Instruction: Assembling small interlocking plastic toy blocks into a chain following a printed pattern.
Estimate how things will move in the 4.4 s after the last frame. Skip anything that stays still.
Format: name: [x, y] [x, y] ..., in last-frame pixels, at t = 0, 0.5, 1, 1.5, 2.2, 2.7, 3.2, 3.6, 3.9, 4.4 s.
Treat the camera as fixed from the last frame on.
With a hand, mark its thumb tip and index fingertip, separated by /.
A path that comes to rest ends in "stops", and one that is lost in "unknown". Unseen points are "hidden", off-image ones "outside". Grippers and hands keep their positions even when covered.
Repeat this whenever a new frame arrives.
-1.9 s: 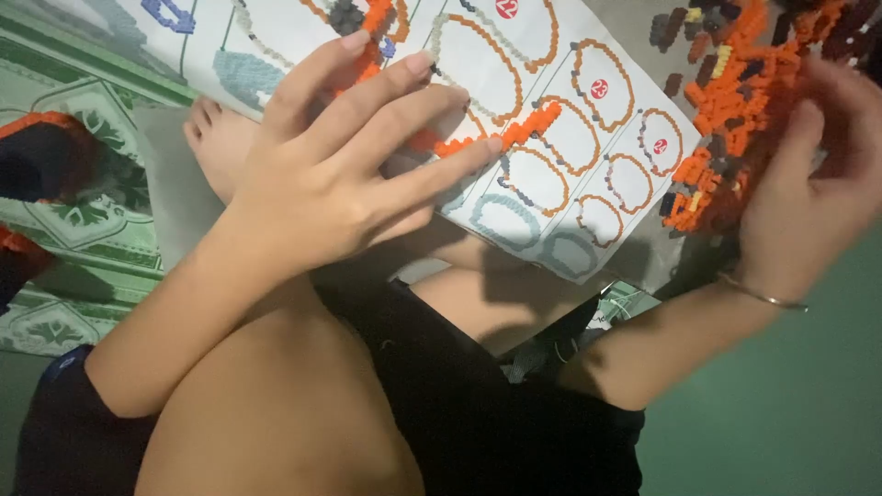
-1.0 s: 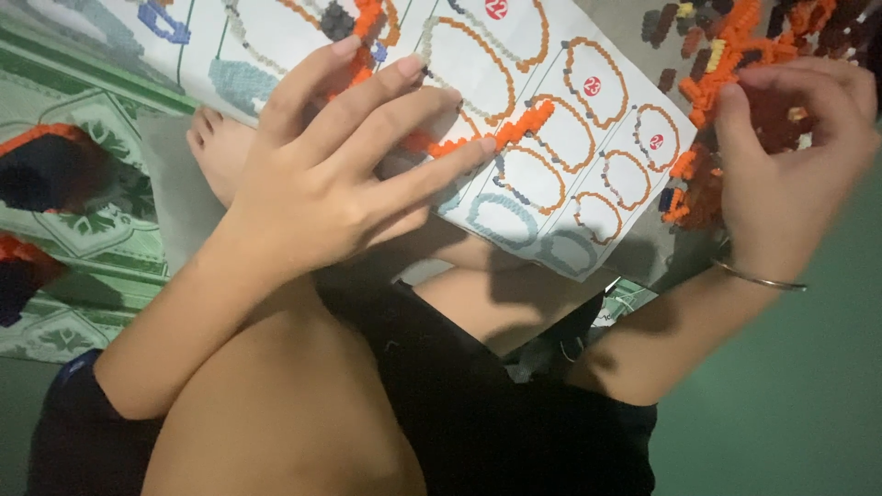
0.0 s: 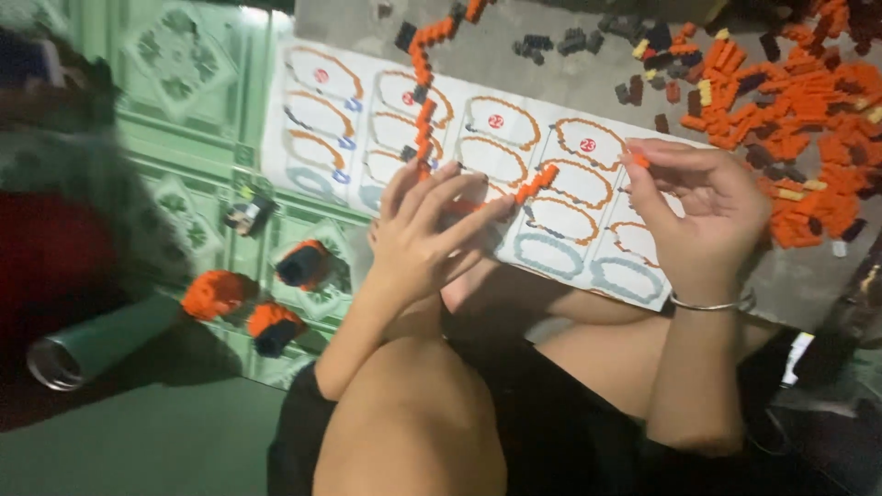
small orange block: [639, 160] [636, 162] [689, 160] [775, 153] [769, 154] [769, 154] [779, 160] stops
left hand: [492, 239]/[505, 201] [494, 221]/[510, 210] [528, 210]/[524, 198] [528, 202]/[528, 200] [524, 202]/[525, 203] [525, 199]/[525, 201] [523, 202]/[523, 201] [494, 209]/[502, 200] [494, 227]/[490, 205] [492, 212]/[496, 208]
right hand: [627, 164]/[649, 160] [638, 176]/[647, 161] [694, 159]/[711, 154] [766, 158]/[788, 151] [766, 161]/[777, 165] [762, 161]/[778, 161] [772, 162]/[784, 168] [777, 161]/[789, 168] stops

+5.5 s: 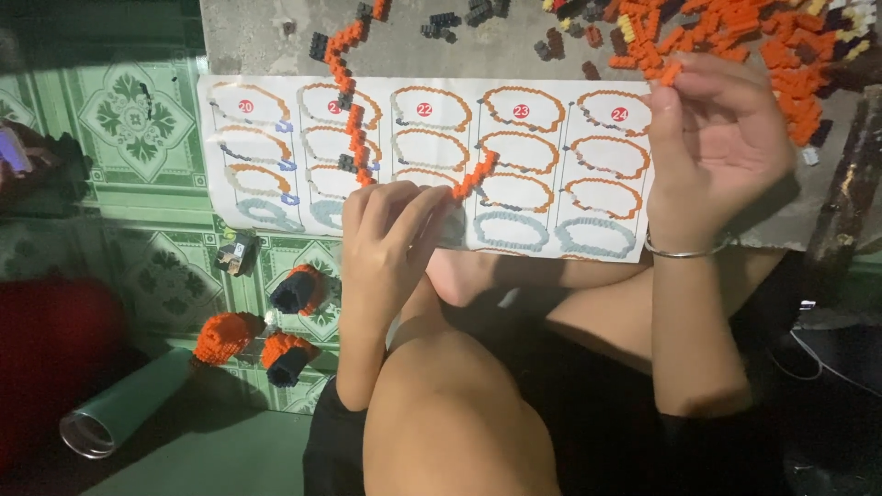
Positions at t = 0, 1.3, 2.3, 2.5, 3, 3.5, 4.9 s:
orange and gray block chain: [358, 142] [357, 140] [357, 139] [354, 142] [357, 145] [357, 146] [339, 202]
small orange block: [670, 74] [659, 79] [493, 150] [486, 155] [482, 157] [476, 161] hidden
left hand: [447, 201]/[442, 193] [454, 190]/[457, 180] [463, 203]/[473, 175] [458, 207]/[465, 181] [459, 224]/[464, 181] [462, 218]/[466, 180] [289, 168]/[271, 119]
right hand: [667, 85]/[681, 82] [654, 84]/[671, 81] [502, 158]/[492, 157] [493, 160]/[486, 161] [489, 165]/[482, 166] [491, 163]/[479, 171] [623, 146]/[615, 136]

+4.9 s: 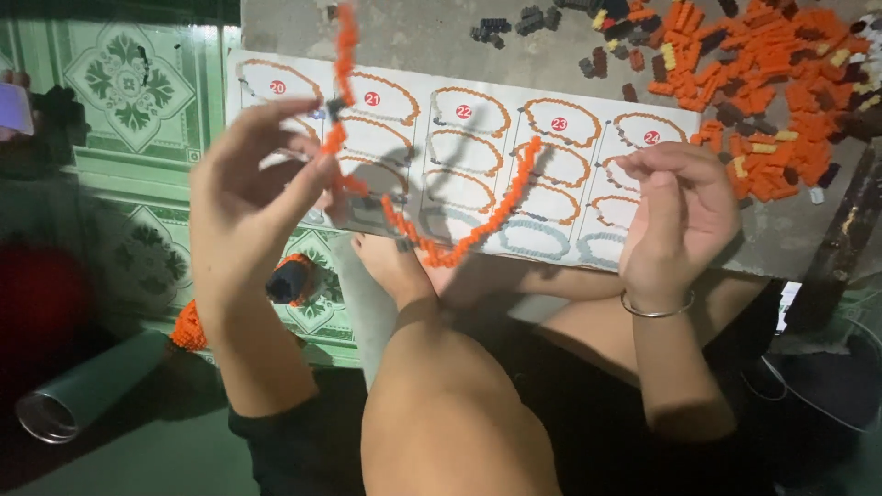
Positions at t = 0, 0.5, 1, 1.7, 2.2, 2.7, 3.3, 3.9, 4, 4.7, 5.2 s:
orange and gray block chain: [379, 200] [477, 246] [563, 220] [577, 212] [582, 214] [593, 201] [594, 187] [593, 188] [594, 190] [605, 202] [612, 195]
left hand: [335, 161]/[319, 108] [385, 262]/[398, 251] [464, 292]/[476, 252] [465, 296]/[489, 283] [478, 301]/[484, 311] [433, 227]/[444, 207] [450, 206]/[448, 186] [448, 211]/[448, 190] [447, 211]/[448, 189] [430, 216]/[440, 203] [441, 215]/[445, 202]
right hand: [656, 172]/[650, 161] [674, 175]/[663, 165] [581, 250]/[592, 208] [595, 209]/[583, 196] [597, 209]/[589, 197] [613, 208]/[620, 189] [627, 176]/[622, 160] [631, 166]/[625, 149] [634, 166]/[623, 151] [687, 167]/[676, 156] [689, 169]/[677, 160]

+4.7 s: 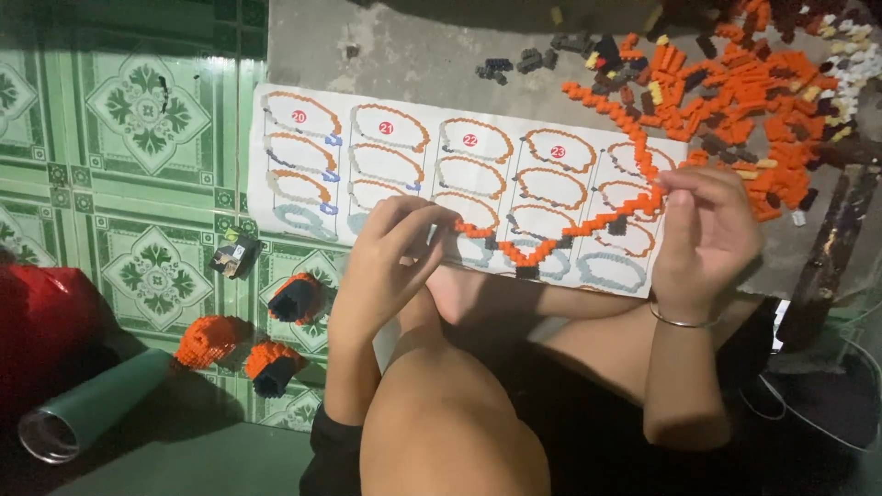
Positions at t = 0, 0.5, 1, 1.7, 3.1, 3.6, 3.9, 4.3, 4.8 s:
orange and gray block chain: [604, 220] [610, 214] [614, 201] [616, 204] [616, 194] [607, 198] [596, 210] [583, 231] [577, 230]
small dark gray block: hidden hidden hidden hidden hidden [454, 217] [433, 196] [430, 194] [421, 174]
left hand: [440, 233]/[450, 221] [451, 233]/[454, 220] [452, 227]/[462, 208] [442, 227]/[462, 205] [430, 223]/[434, 205] [453, 227]/[447, 216] [431, 201]/[422, 194] [426, 200]/[419, 191] [417, 177]/[412, 174]
right hand: [678, 188]/[667, 179] [679, 190]/[669, 182] [689, 184]/[692, 176] [660, 68]/[669, 64] [473, 214]/[473, 215] [475, 195]/[479, 191] [463, 211]/[465, 196] [450, 205]/[456, 185] [442, 192]/[439, 163]

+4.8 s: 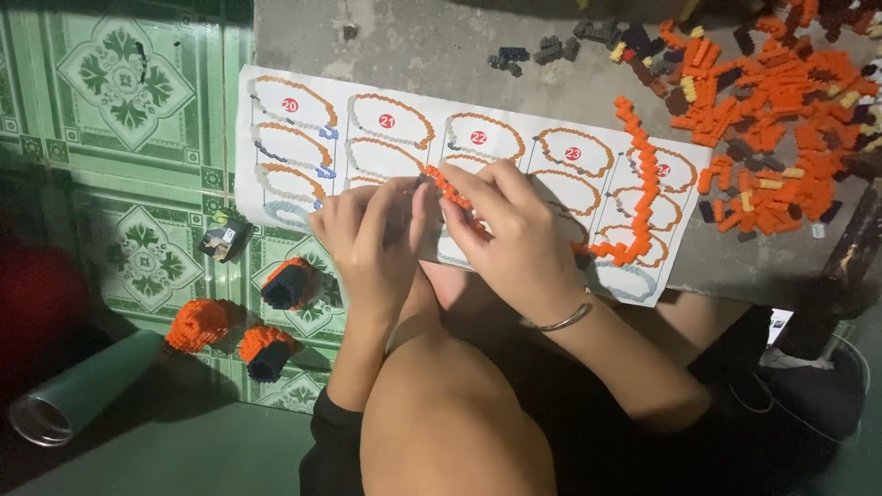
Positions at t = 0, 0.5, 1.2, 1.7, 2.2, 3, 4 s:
orange and gray block chain: [590, 249] [594, 246] [606, 238] [608, 237] [610, 239] [608, 241] [607, 259]
small dark gray block: [423, 179] [424, 179] [429, 232] [426, 237] [424, 238] [423, 231] [424, 230]
left hand: [419, 182]/[413, 180] [419, 183]/[414, 179] [422, 245]/[416, 234] [419, 249]/[392, 234] [419, 246]/[393, 227] [416, 239]/[394, 226] [419, 233]/[395, 238]
right hand: [446, 201]/[443, 170] [442, 199]/[447, 161] [447, 226]/[431, 209] [445, 236]/[432, 212] stops

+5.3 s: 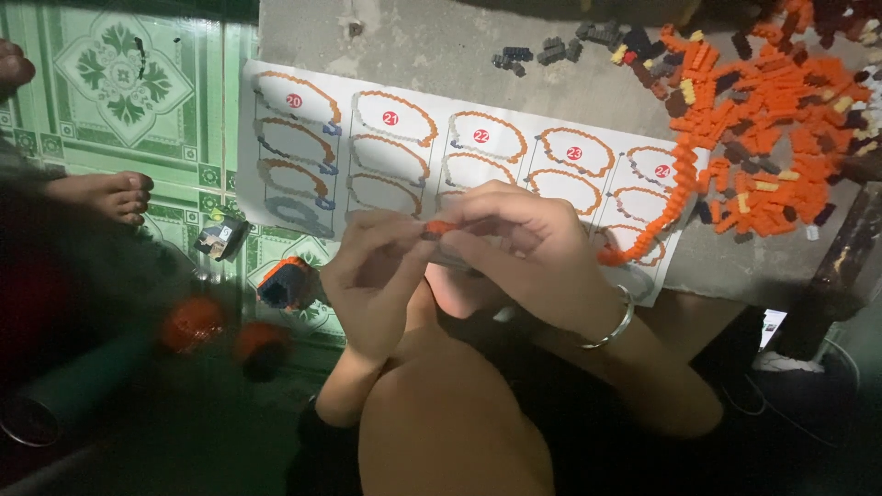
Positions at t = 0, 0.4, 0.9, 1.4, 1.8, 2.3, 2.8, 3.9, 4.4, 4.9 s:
orange and gray block chain: [609, 256] [608, 238] [611, 235] [610, 239] [612, 232] [606, 234] [577, 244] [579, 239] stops
left hand: [430, 244]/[419, 231] [427, 250]/[421, 243] [429, 249]/[426, 240] [435, 250]/[425, 247] [436, 243]/[432, 227] [424, 229]/[428, 236] [430, 223]/[432, 228] [434, 208]/[431, 215] [440, 217]/[439, 236] [445, 209]/[443, 225]
right hand: [453, 239]/[441, 223] [452, 240]/[437, 229] [452, 240]/[444, 231] [455, 241]/[443, 235] [455, 242]/[455, 228] [467, 238]/[468, 211] [577, 256]/[591, 229] [583, 242]/[594, 226] [584, 242]/[593, 227] [590, 238]/[597, 226]

